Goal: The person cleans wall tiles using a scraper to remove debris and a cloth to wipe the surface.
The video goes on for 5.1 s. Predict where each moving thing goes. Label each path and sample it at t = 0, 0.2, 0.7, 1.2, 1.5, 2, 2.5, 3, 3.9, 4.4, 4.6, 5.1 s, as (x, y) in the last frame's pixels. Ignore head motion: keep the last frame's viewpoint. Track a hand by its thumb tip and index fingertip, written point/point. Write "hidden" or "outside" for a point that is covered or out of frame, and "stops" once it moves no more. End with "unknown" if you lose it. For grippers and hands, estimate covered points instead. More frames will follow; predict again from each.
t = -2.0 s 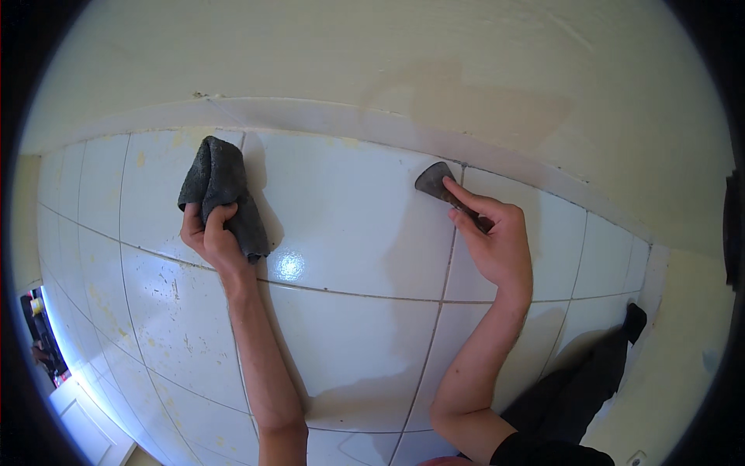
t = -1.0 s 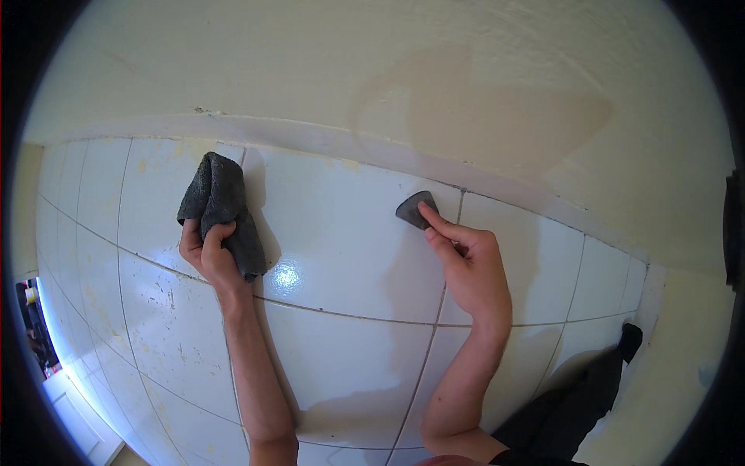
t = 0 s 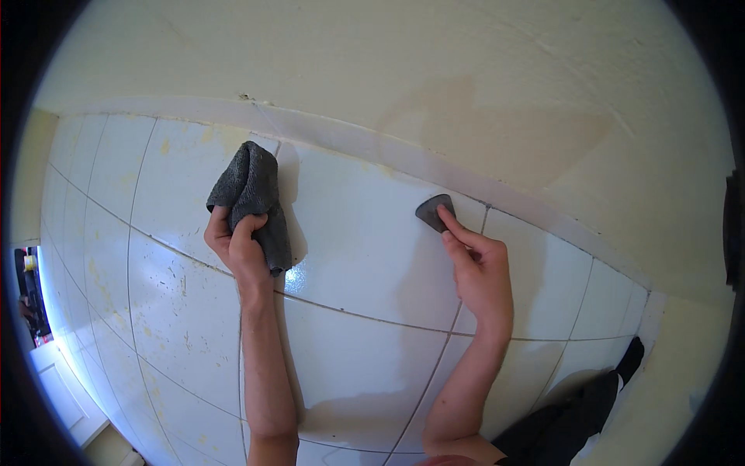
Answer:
dark gray cloth: (250, 193) (249, 193) (251, 193) (252, 193) (252, 193) (302, 200) (267, 213) (282, 218) (275, 221) (302, 215) (355, 213) (293, 212)
metal scraper: (440, 217) (439, 215) (420, 218) (419, 210) (419, 208) (372, 188) (364, 186) (335, 193) (325, 216) (416, 223) (471, 189) (416, 205)
right hand: (447, 247)/(442, 225) (444, 239)/(440, 219) (428, 235)/(425, 212) (421, 228)/(420, 207) (416, 232)/(415, 203) (373, 229)/(374, 175) (371, 231)/(371, 176) (351, 239)/(342, 183) (353, 247)/(319, 204) (397, 260)/(404, 201) (439, 237)/(488, 162) (469, 242)/(462, 137)

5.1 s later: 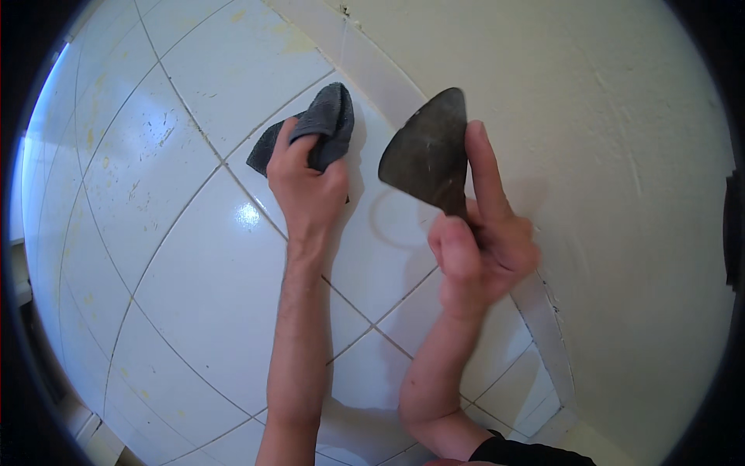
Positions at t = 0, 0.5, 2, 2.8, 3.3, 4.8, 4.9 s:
dark gray cloth: (312, 128) (312, 125) (314, 141) (311, 146) (328, 148) (345, 150) (341, 151)
metal scraper: (435, 163) (423, 227) (395, 200) (416, 233) (484, 267) (451, 225) (444, 223)
left hand: (336, 151)/(335, 128) (332, 142)/(328, 122) (330, 171)/(330, 151) (340, 180)/(343, 157) (360, 182)/(359, 161) (360, 175)/(359, 155) (357, 176)/(356, 156)
right hand: (459, 224)/(505, 134) (436, 243)/(455, 252) (402, 219)/(413, 250) (428, 262)/(451, 290) (491, 309)/(495, 300) (455, 265)/(460, 272) (450, 263)/(456, 270)

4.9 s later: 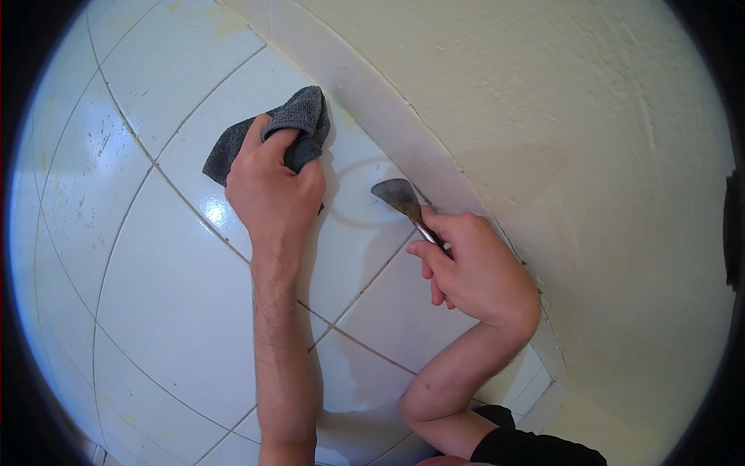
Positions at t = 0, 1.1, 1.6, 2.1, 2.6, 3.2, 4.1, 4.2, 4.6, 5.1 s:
dark gray cloth: (279, 132) (288, 127) (289, 126) (282, 126) (278, 125) (277, 125) (275, 127) (280, 126) (264, 130) (253, 131)
metal scraper: (404, 202) (411, 208) (408, 210) (413, 215) (403, 199) (402, 205) (395, 194) (402, 203) (397, 200) (394, 205)
left hand: (299, 157)/(297, 135) (309, 151)/(309, 126) (306, 156)/(303, 126) (298, 151)/(294, 123) (292, 144)/(288, 127) (290, 144)/(288, 123) (293, 154)/(290, 128) (300, 151)/(298, 128) (284, 161)/(282, 134) (269, 159)/(262, 129)
right hand: (415, 247)/(423, 254) (419, 250)/(419, 237) (422, 255)/(424, 201) (435, 249)/(426, 200) (424, 239)/(415, 192) (429, 242)/(422, 196) (419, 233)/(412, 188) stops

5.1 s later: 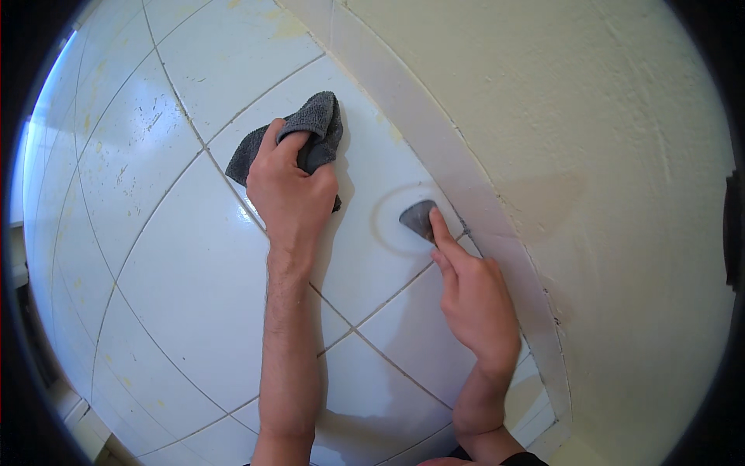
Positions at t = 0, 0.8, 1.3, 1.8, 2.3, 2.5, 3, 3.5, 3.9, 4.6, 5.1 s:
dark gray cloth: (297, 135) (297, 136) (296, 137) (300, 137) (297, 136) (297, 136) (298, 135) (300, 137) (301, 137) (356, 162) (396, 201)
metal scraper: (423, 223) (414, 218) (414, 213) (399, 170) (405, 190) (407, 201) (409, 197) (413, 194) (419, 206) (442, 316) (452, 331)
left hand: (309, 164)/(306, 135) (314, 164)/(311, 137) (312, 167)/(310, 138) (321, 165)/(319, 133) (317, 167)/(314, 137) (320, 166)/(319, 142) (319, 166)/(320, 141) (319, 165)/(319, 140) (319, 166)/(317, 141) (390, 205)/(394, 198) (422, 248)/(433, 237)
right hand: (443, 257)/(440, 211) (427, 259)/(426, 214) (426, 246)/(427, 205) (418, 197)/(418, 165) (419, 215)/(407, 179) (424, 226)/(414, 188) (430, 234)/(424, 191) (432, 235)/(424, 193) (432, 236)/(426, 194) (484, 387)/(450, 303) (492, 370)/(453, 316)

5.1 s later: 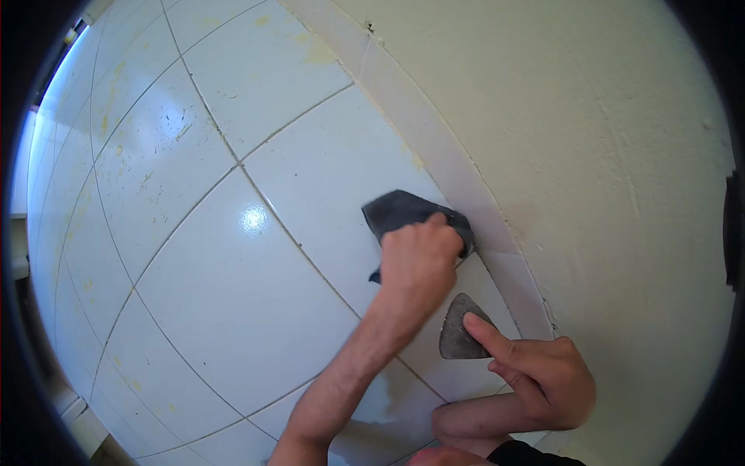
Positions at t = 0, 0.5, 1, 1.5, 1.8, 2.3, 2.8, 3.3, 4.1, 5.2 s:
dark gray cloth: (413, 220) (378, 190) (435, 237) (323, 168) (422, 224) (308, 163) stops
metal scraper: (468, 332) (447, 325) (468, 341) (477, 305) (491, 291) (452, 270) (423, 213) (409, 188) stops
left hand: (435, 263)/(445, 253) (414, 221)/(416, 224) (453, 277)/(454, 278) (351, 191)/(351, 176) (425, 276)/(438, 264) (332, 175)/(324, 154) stops
right hand: (501, 366)/(471, 318) (489, 362)/(454, 314) (495, 401)/(474, 331) (499, 366)/(485, 290) (516, 335)/(507, 271) (471, 313)/(464, 250) (438, 243)/(445, 238) (423, 225)/(425, 189) (421, 222)/(424, 188) (421, 208)/(422, 178)

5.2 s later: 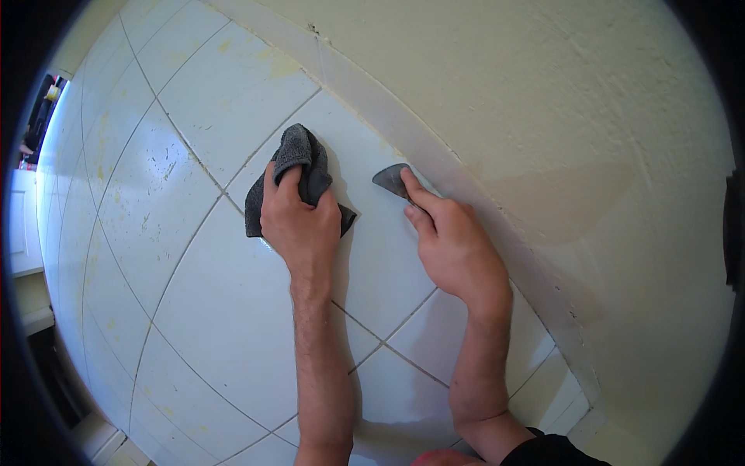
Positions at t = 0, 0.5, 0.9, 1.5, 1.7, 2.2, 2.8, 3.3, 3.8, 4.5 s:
metal scraper: (397, 185) (398, 180) (394, 182) (394, 182) (394, 184) (391, 176) (392, 179) (391, 176) stops
right hand: (413, 206)/(412, 173) (406, 208)/(407, 177) (404, 206)/(404, 175) (404, 204)/(403, 173) (410, 204)/(409, 175) (403, 208)/(405, 180) (399, 203)/(400, 173) (400, 205)/(400, 176) (402, 202)/(407, 176) (395, 200)/(401, 169)

